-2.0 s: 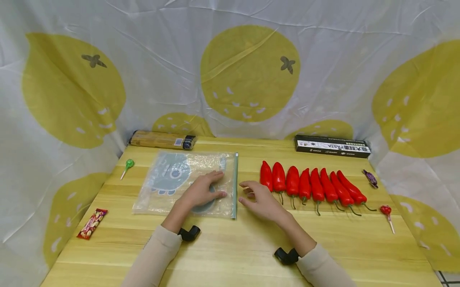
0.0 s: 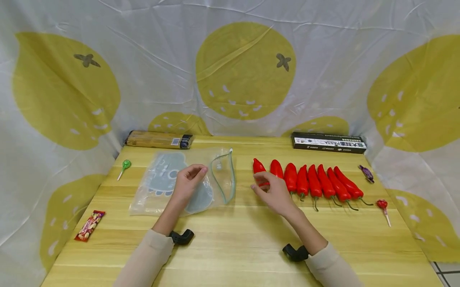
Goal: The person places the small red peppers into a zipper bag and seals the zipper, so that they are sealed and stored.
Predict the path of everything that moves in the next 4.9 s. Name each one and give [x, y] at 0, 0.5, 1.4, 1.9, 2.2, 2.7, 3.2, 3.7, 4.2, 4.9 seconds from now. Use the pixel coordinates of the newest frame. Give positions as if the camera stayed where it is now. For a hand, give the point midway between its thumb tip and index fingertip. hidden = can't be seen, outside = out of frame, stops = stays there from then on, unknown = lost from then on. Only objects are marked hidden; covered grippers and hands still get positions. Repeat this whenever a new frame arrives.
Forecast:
red pepper: [259, 171] [257, 173] [250, 176] [224, 179] [220, 180] [219, 178] [215, 182] [181, 191] stops
red pepper: [276, 169] [276, 169] [276, 169] [276, 169] [276, 169] [276, 169] [276, 169] [276, 169] [276, 171] [263, 174]
left hand: [202, 170] [202, 170] [202, 167] [210, 170] stops
right hand: [247, 183] [254, 178] [252, 182] [229, 179] [223, 178] [237, 165] [234, 168] [227, 169] [265, 173] [258, 180]

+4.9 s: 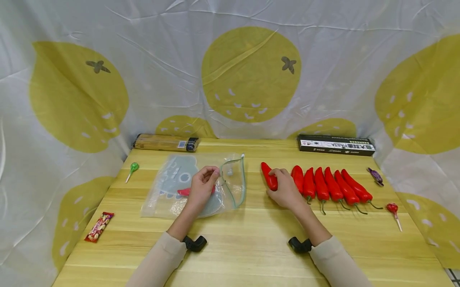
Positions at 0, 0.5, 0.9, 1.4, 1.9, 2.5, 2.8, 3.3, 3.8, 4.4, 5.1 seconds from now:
red pepper: [269, 176] [266, 171] [247, 175] [229, 180] [228, 181] [226, 181] [199, 175] [195, 174] stops
red pepper: [298, 178] [298, 178] [298, 178] [298, 178] [298, 178] [298, 178] [298, 178] [298, 178] [295, 177] [270, 179] [268, 173]
right hand: [264, 182] [270, 175] [255, 176] [235, 176] [243, 176] [245, 180] [239, 171] [247, 175] [285, 178] [268, 185] [274, 178]

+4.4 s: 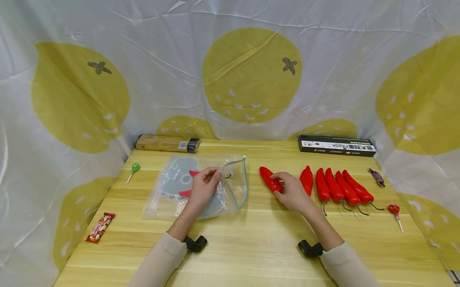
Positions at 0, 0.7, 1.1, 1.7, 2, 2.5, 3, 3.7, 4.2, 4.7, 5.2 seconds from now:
red pepper: [271, 180] [269, 173] [250, 186] [221, 198] [221, 198] [221, 198] [199, 203] stops
red pepper: [306, 180] [306, 180] [306, 180] [306, 180] [306, 180] [306, 180] [306, 180] [306, 180] [299, 180] [290, 181] [253, 180]
right hand: [269, 185] [275, 179] [259, 184] [234, 189] [247, 183] [249, 184] [238, 184] [292, 180] [293, 182] [291, 187] [262, 183]

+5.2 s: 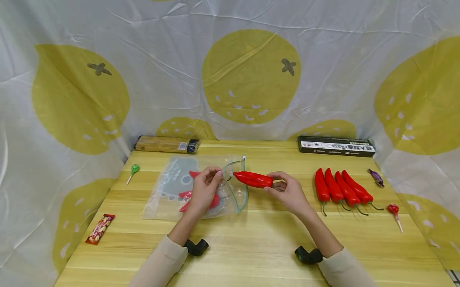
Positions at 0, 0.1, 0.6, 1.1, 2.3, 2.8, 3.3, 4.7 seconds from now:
red pepper: [253, 179] [246, 181] [230, 180] [229, 179] [199, 173] stops
red pepper: [321, 186] [321, 186] [321, 186] [321, 186] [321, 186] [321, 186] [317, 180] [251, 184]
right hand: [261, 183] [255, 183] [235, 179] [243, 176] [254, 175] [300, 175] [307, 178] [256, 186]

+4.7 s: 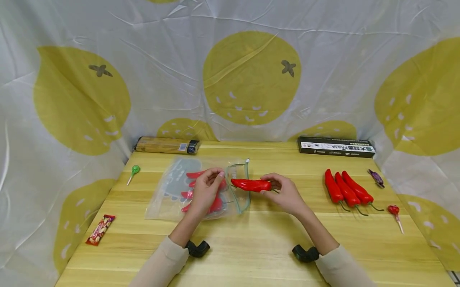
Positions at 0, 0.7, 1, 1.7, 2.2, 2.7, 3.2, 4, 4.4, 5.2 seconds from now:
red pepper: [251, 185] [231, 185] [231, 185] [231, 184] [221, 184] stops
red pepper: [333, 187] [333, 187] [333, 187] [333, 187] [333, 187] [333, 187] [333, 187] [329, 184] [320, 186] [260, 190]
right hand: [256, 186] [233, 184] [247, 178] [257, 180] [244, 175] [246, 175] [297, 180] [324, 186] [318, 193] [265, 194]

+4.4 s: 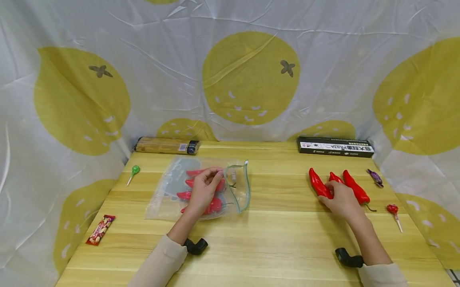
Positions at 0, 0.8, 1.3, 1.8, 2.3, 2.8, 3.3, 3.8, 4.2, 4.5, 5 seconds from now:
red pepper: [319, 185] [259, 190] [233, 191] [226, 191] [226, 190] [221, 192] [190, 200] stops
red pepper: [336, 179] [336, 179] [336, 179] [336, 179] [336, 179] [336, 179] [336, 179] [336, 179] [336, 179] [339, 187] [331, 190]
right hand: [318, 192] [265, 193] [238, 191] [231, 188] [251, 177] [242, 181] [233, 183] [277, 184] [327, 180] [334, 184] [328, 195]

